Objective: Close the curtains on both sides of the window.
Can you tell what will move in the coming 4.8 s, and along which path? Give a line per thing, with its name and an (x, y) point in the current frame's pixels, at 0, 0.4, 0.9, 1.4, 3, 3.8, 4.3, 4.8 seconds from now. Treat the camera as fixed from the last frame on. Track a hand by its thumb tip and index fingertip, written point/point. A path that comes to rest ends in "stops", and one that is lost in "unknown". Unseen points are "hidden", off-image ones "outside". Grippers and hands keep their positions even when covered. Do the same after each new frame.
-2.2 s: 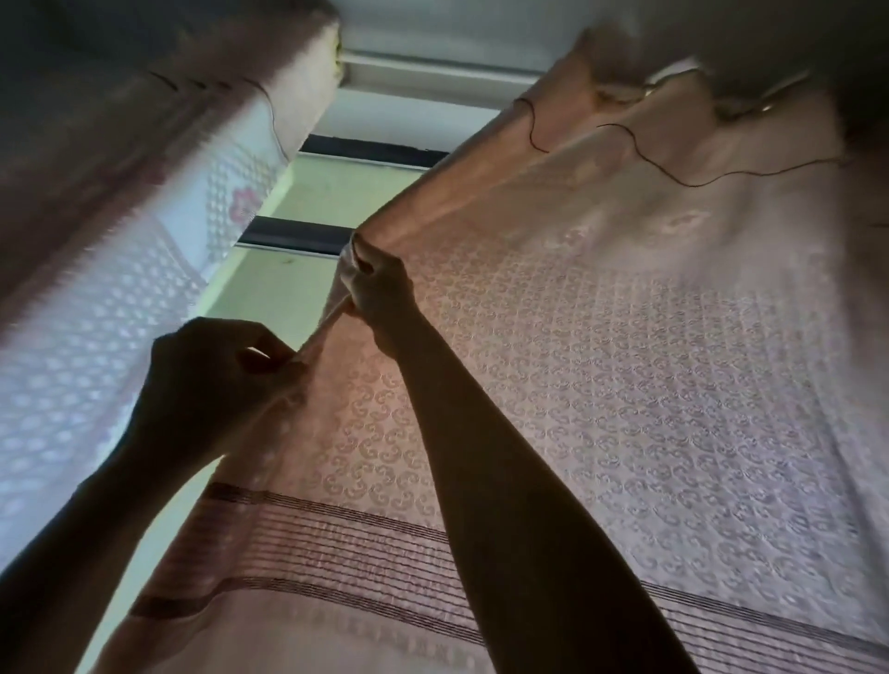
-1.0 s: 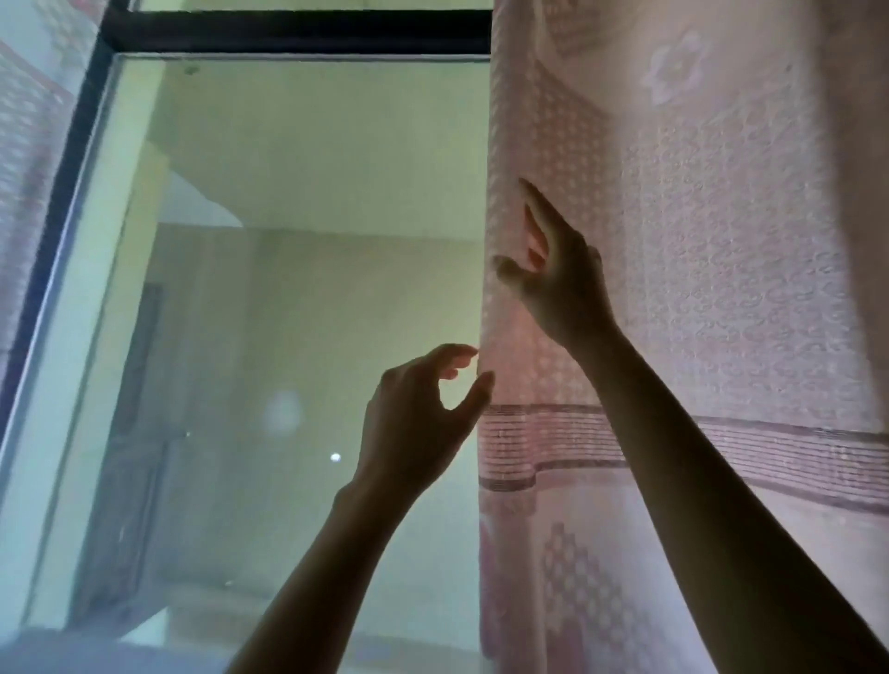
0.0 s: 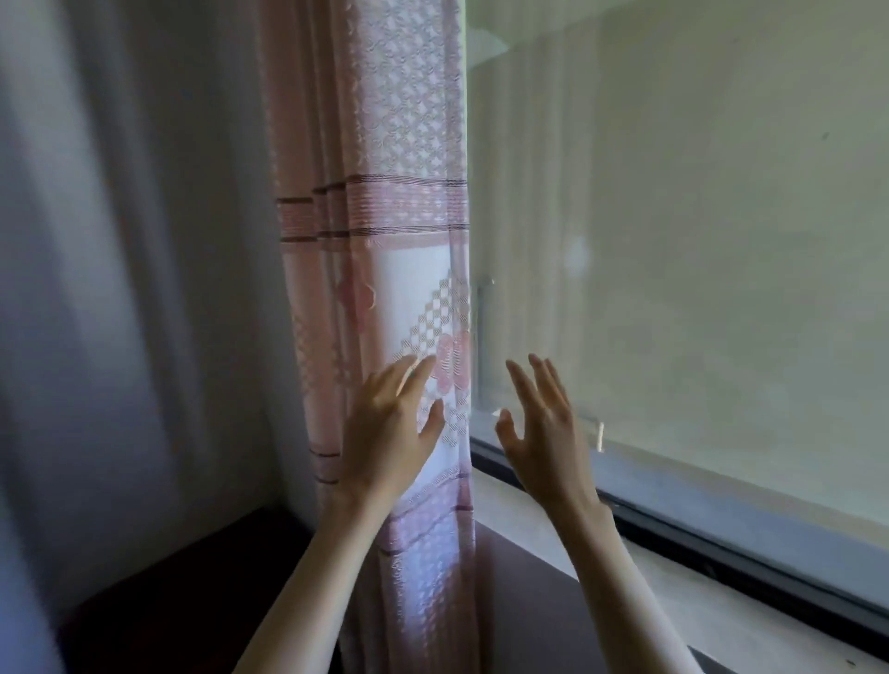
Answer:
pink patterned curtain: (382, 292) (382, 292) (350, 95) outside hidden hidden hidden hidden
left hand: (437, 397)/(430, 360) (384, 286)/(377, 251) (385, 27)/outside outside unknown
right hand: (507, 416)/(510, 366) (393, 378)/(401, 330) (370, 229)/(399, 167) (507, 150)/(523, 170) unknown

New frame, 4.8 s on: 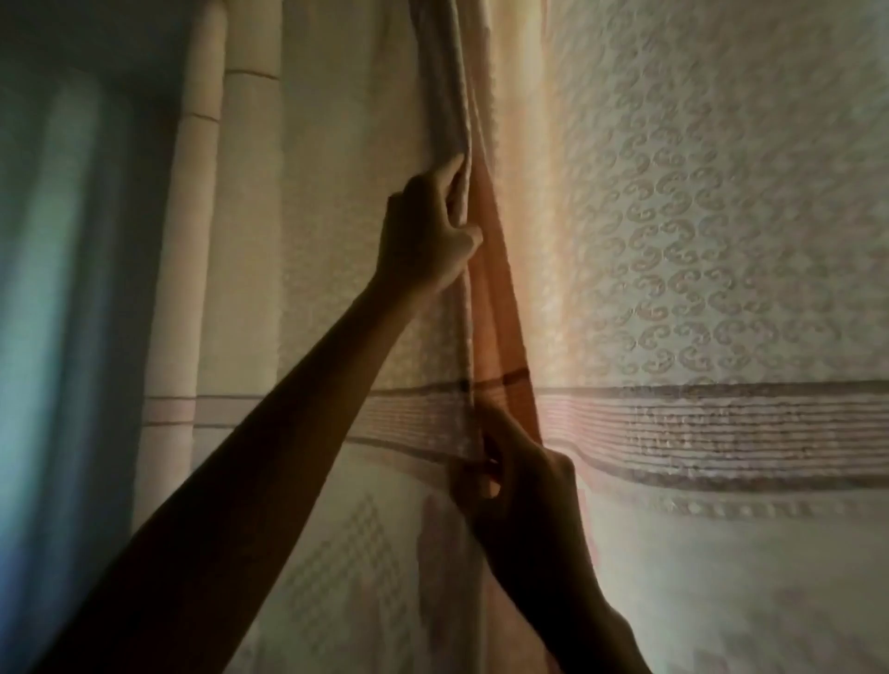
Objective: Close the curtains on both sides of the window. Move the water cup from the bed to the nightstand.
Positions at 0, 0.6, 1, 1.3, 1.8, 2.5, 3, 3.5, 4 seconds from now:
pink patterned curtain: hidden (266, 534) outside outside outside outside outside outside hidden

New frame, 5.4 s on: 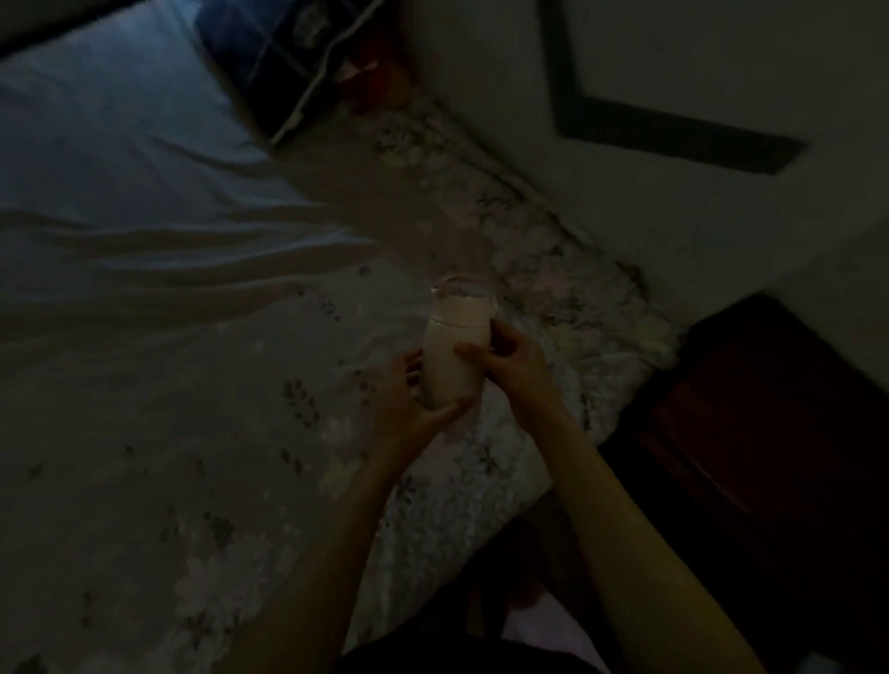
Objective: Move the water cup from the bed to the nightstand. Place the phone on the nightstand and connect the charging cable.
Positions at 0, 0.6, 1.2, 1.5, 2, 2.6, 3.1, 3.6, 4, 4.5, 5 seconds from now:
white water cup with pink lid: (457, 347) (862, 430) outside outside outside outside outside hidden hidden hidden hidden
left hand: (471, 400)/(426, 353) (838, 483)/(799, 399) outside (867, 493)/(854, 441) (850, 491)/(847, 438) (804, 440)/(794, 394) (702, 444)/(672, 376) outside/(455, 647) outside outside unknown
right hand: (456, 348)/(465, 323) (863, 438)/outside outside (869, 472)/outside (862, 475)/outside outside (770, 457)/(766, 405) (600, 577)/(554, 509) outside outside unknown

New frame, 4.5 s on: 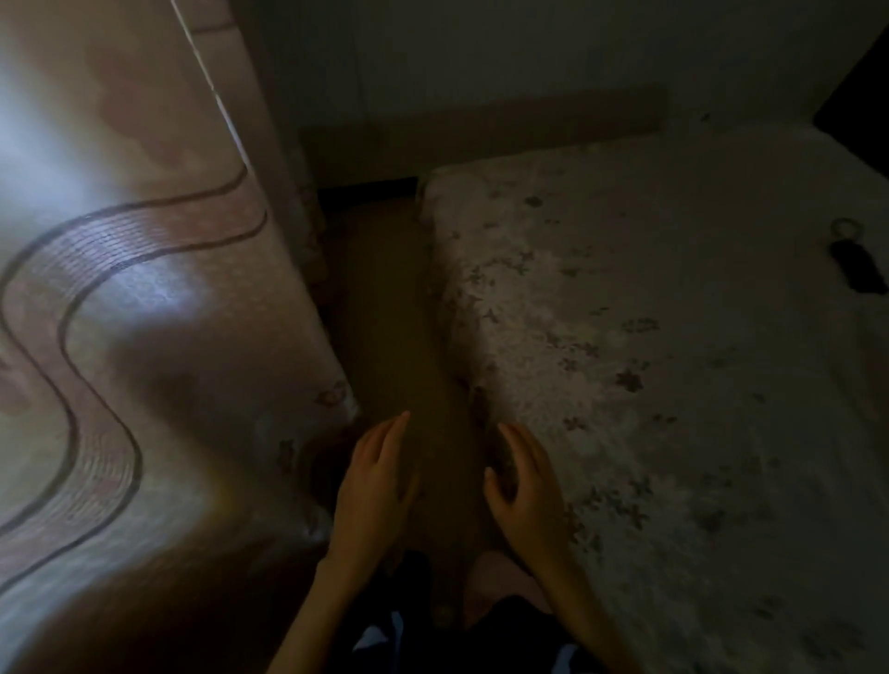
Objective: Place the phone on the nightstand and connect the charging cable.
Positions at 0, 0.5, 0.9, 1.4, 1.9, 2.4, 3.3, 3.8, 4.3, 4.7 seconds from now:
left hand: (416, 468)/(405, 412) (405, 286)/(392, 251) (365, 181)/(350, 153) (339, 102)/(328, 73) (351, 16)/(347, 15) outside/(413, 1) outside outside outside outside
right hand: (487, 464)/(498, 422) (452, 255)/(457, 237) (402, 171)/(408, 158) (368, 89)/(376, 87) (377, 32)/(386, 23) (425, 7)/(443, 17) (589, 13)/(603, 22) outside/(711, 6) (805, 1)/(819, 4) (877, 8)/outside

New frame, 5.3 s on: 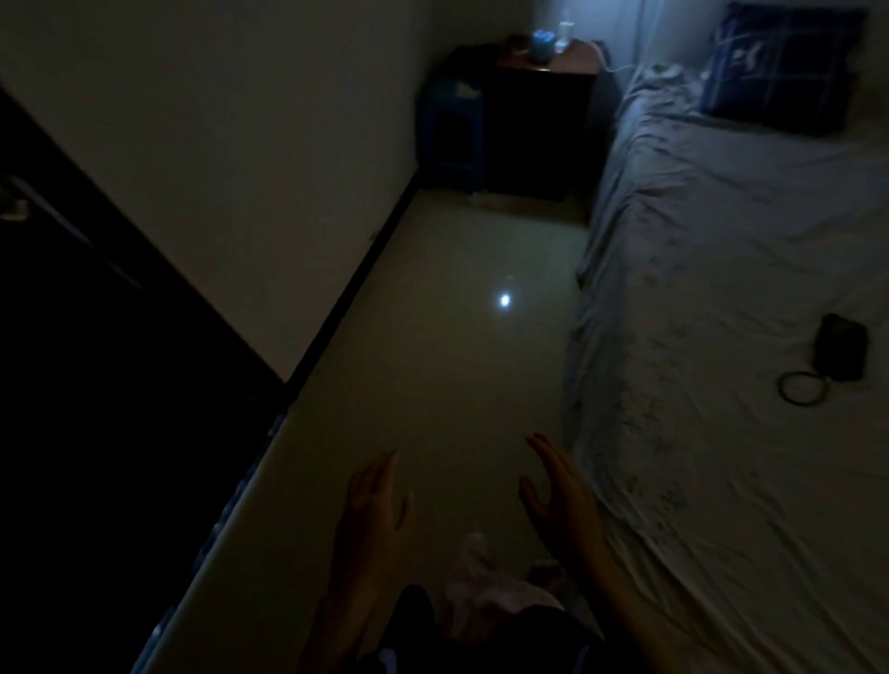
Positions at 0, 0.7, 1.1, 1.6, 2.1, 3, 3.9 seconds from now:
black phone with wrist strap: (840, 347) (840, 347) (840, 347) (840, 347) (844, 339) (819, 327) (742, 83)
left hand: (408, 487)/(394, 442) (542, 236)/(550, 228) (639, 213)/(654, 213) (776, 226)/(785, 235) (787, 316)/(816, 312) (766, 303)/(793, 297) (677, 93)/(679, 83)
right hand: (519, 482)/(524, 442) (602, 282)/(627, 270) (684, 261)/(701, 279) (802, 269)/(830, 286) (825, 333)/(871, 353) (789, 312)/(831, 343) (716, 104)/(759, 92)

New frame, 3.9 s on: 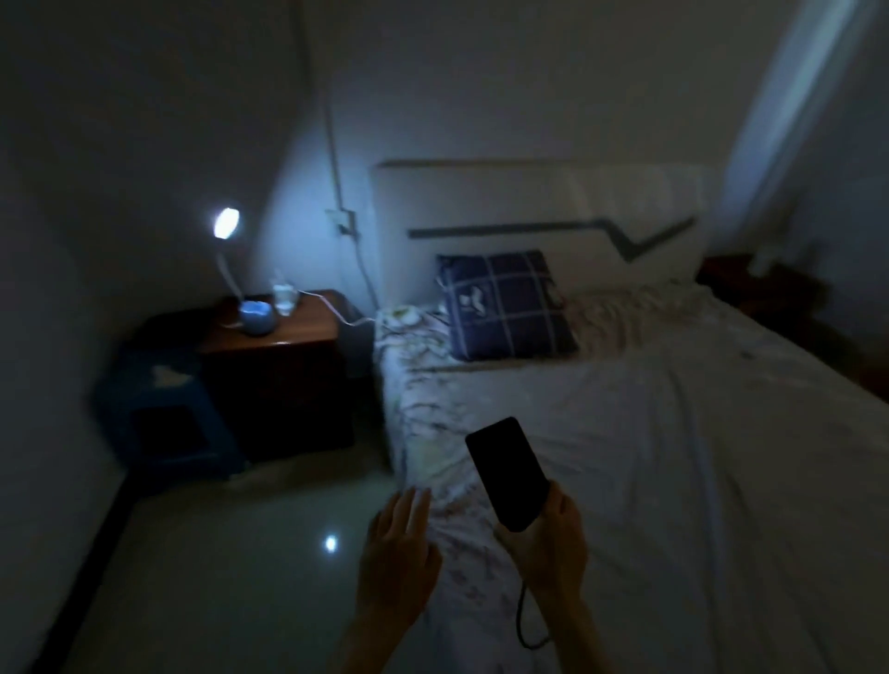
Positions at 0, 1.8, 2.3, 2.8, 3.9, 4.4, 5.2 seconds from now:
black phone with wrist strap: (508, 472) hidden hidden (306, 316) stops
white charging cable: (350, 322) (350, 322) (350, 322) (350, 322) (350, 322) (354, 326) (336, 292)
left hand: (433, 551)/(428, 504) (271, 311)/(275, 293) (278, 316)/(283, 315) (284, 344)/(287, 335) (326, 320)/(332, 310) (336, 314)/(341, 311) (348, 301)/(352, 302)

